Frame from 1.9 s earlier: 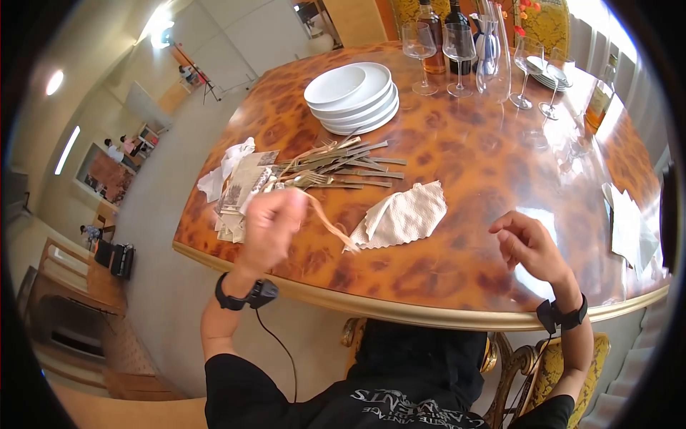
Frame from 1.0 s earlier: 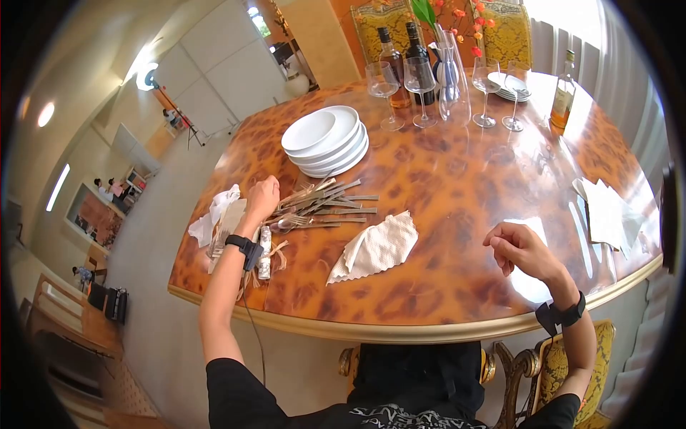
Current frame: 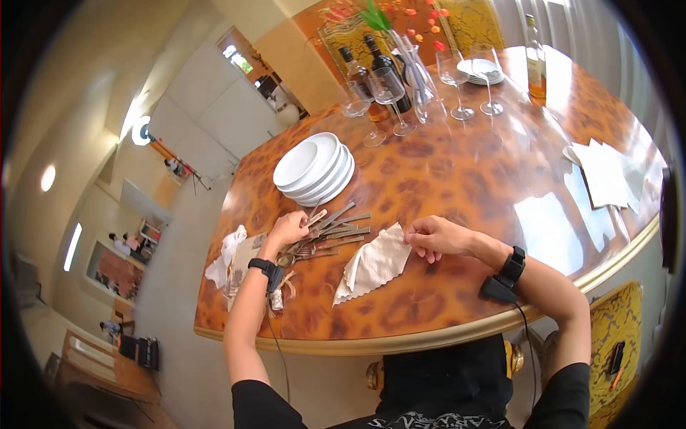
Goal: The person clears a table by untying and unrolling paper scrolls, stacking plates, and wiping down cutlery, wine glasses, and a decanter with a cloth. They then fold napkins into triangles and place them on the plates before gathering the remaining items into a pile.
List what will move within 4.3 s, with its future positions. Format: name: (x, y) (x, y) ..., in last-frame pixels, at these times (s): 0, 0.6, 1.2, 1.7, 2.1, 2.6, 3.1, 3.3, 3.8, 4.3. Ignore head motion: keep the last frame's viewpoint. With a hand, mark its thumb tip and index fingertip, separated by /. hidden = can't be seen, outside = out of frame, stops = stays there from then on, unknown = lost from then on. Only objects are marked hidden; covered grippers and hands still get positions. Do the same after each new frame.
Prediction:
printed paper scroll: (314, 219) (308, 224) (290, 211) (351, 176) (438, 179) (432, 190) (443, 181) (441, 184) (440, 175) (439, 176)
long tan ribbon: (289, 285) (289, 285) (289, 285) (313, 260) (343, 227) (337, 266) (334, 231) stops
left hand: (306, 228)/(304, 220) (301, 233)/(301, 227) (279, 218)/(278, 216) (335, 190)/(334, 193) (426, 199)/(424, 195) (367, 223)/(363, 209) (432, 189)/(428, 193) (428, 192)/(423, 195) (421, 191)/(417, 191) (424, 191)/(422, 188)
right hand: (410, 238)/(410, 245) (418, 229)/(416, 240) (417, 228)/(416, 240) (410, 214)/(405, 218) (433, 179)/(425, 189) (434, 177)/(423, 197) (443, 168)/(435, 184) (440, 171)/(436, 189) (437, 173)/(430, 184) (437, 176)/(430, 184)

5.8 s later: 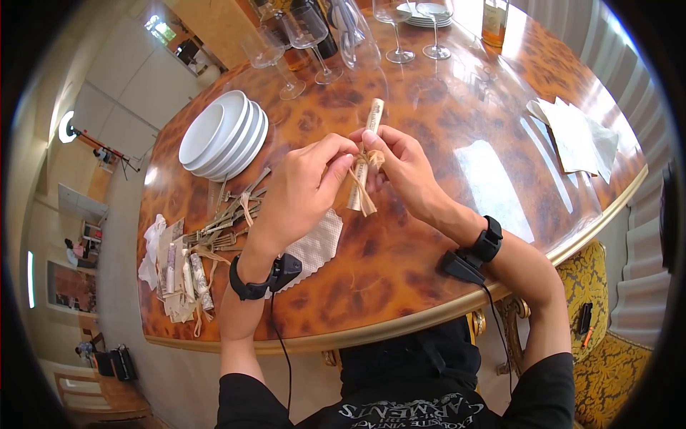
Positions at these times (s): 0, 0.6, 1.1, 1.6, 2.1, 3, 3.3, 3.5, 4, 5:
printed paper scroll: (366, 154) (338, 121) (267, 146) (221, 185) (259, 175) (332, 150) (336, 153) (339, 149) (344, 156) (325, 157)
tan raffia ribbon: (366, 168) (333, 175) (316, 185) (244, 207) (298, 225) (326, 181) (339, 172) (335, 161) (333, 149) (333, 156)
left hand: (349, 156)/(346, 154) (339, 157)/(334, 146) (236, 102)/(287, 122) (138, 114)/(210, 157) (179, 121)/(259, 158) (318, 171)/(313, 159) (332, 173)/(325, 164) (335, 164)/(325, 157) (335, 168)/(333, 155) (321, 170)/(315, 163)
right hand: (368, 134)/(354, 144) (341, 125)/(324, 127) (257, 92)/(265, 94) (268, 211)/(254, 184) (313, 202)/(310, 179) (362, 165)/(376, 150) (376, 172)/(377, 159) (370, 168)/(377, 153) (376, 169)/(369, 158) (350, 173)/(356, 161)

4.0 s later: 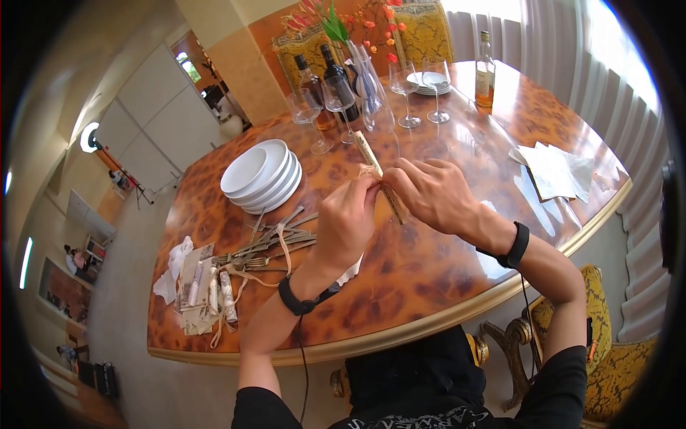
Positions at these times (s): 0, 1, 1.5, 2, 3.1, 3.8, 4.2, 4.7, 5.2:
printed paper scroll: (381, 178) (367, 180) (374, 182) (373, 189) (383, 175) (371, 163) (298, 158) (363, 171) (183, 226)
tan raffia ribbon: (374, 174) (373, 180) (378, 177) (376, 190) (377, 187) (379, 175) (418, 156) (248, 197) (170, 223)
left hand: (374, 186)/(374, 176) (364, 188)/(362, 182) (365, 185)/(361, 184) (378, 195)/(367, 168) (374, 193)/(368, 167) (367, 181)/(372, 171) (307, 159)/(313, 153) (363, 189)/(375, 201) (178, 234)/(168, 235)
right hand: (398, 187)/(395, 179) (382, 192)/(385, 184) (385, 187)/(389, 179) (383, 200)/(390, 187) (379, 196)/(390, 200) (396, 179)/(399, 191) (437, 158)/(436, 170) (377, 162)/(377, 173) (401, 170)/(397, 177)

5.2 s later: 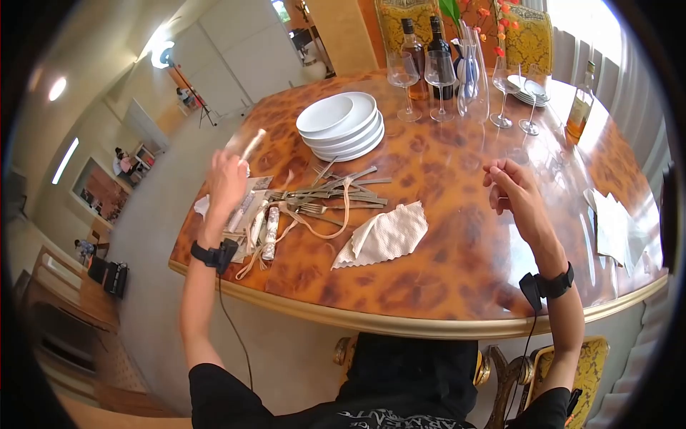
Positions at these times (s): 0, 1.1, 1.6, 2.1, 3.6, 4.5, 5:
printed paper scroll: (248, 151) (471, 184) (468, 180) (466, 189) (460, 164) (467, 187) (462, 184)
tan raffia ribbon: (235, 145) (267, 205) stops
left hand: (240, 158)/(229, 157) (474, 185)/(470, 196) (469, 178)/(466, 193) (468, 183)/(459, 194) (444, 166)/(439, 163) (442, 165)/(434, 169) (437, 152)/(430, 158)
right hand: (495, 167)/(487, 172) (477, 170)/(470, 183) (478, 171)/(468, 181) (473, 184)/(466, 186) (484, 172)/(475, 161) (485, 185)/(484, 172) (484, 185)/(482, 169)

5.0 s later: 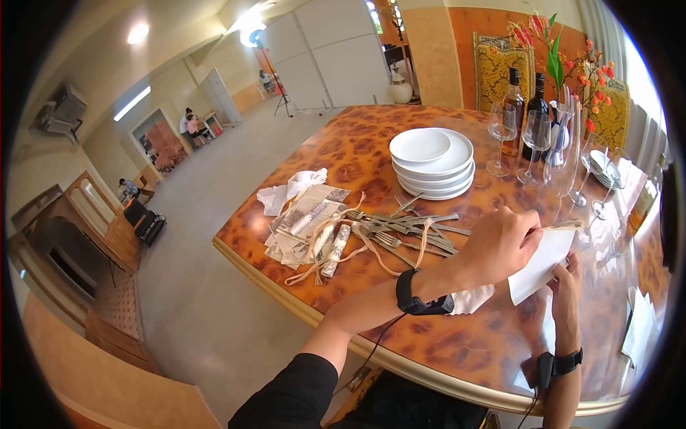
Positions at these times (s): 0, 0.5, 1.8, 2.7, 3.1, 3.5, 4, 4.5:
printed paper scroll: (542, 263) (526, 226) (323, 210) stops
left hand: (540, 231)/(530, 234) (517, 183)/(508, 189) (407, 238)/(416, 221) (423, 211)/(414, 210) (444, 214)/(436, 214) (486, 238)/(483, 232) (590, 356)/(602, 328) (319, 316)/(321, 305)
right hand: (557, 266)/(559, 249) (550, 264)/(555, 246) (539, 265)/(536, 260) (532, 275)/(526, 271) (530, 277)/(523, 275) stops

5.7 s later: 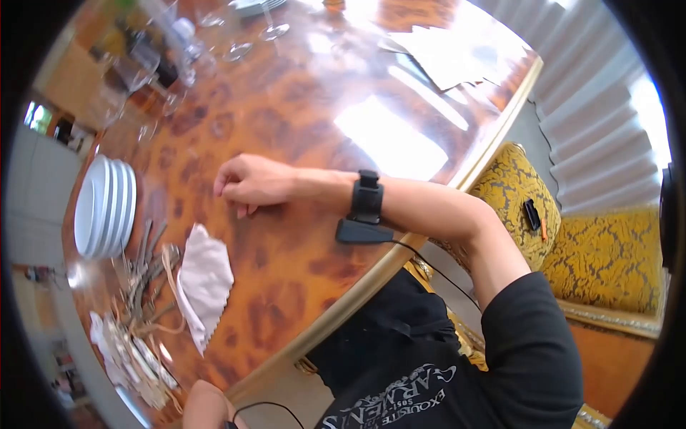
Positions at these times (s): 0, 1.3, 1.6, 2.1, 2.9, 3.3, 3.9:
bunch of metal cutlery: (143, 285) (146, 300) (145, 306) (143, 302) (147, 286) stops
left hand: (213, 424)/(202, 417) outside/(234, 425) (246, 421)/(236, 408) outside/(201, 428) (79, 346)/(98, 356) (89, 334)/(105, 340) (99, 321)/(102, 314)
right hand: (226, 192)/(223, 195) (151, 296)/(140, 289) (150, 292)/(141, 288) (154, 292)/(139, 288) (148, 293)/(137, 287) (156, 289)/(141, 281) (150, 304)/(138, 284)

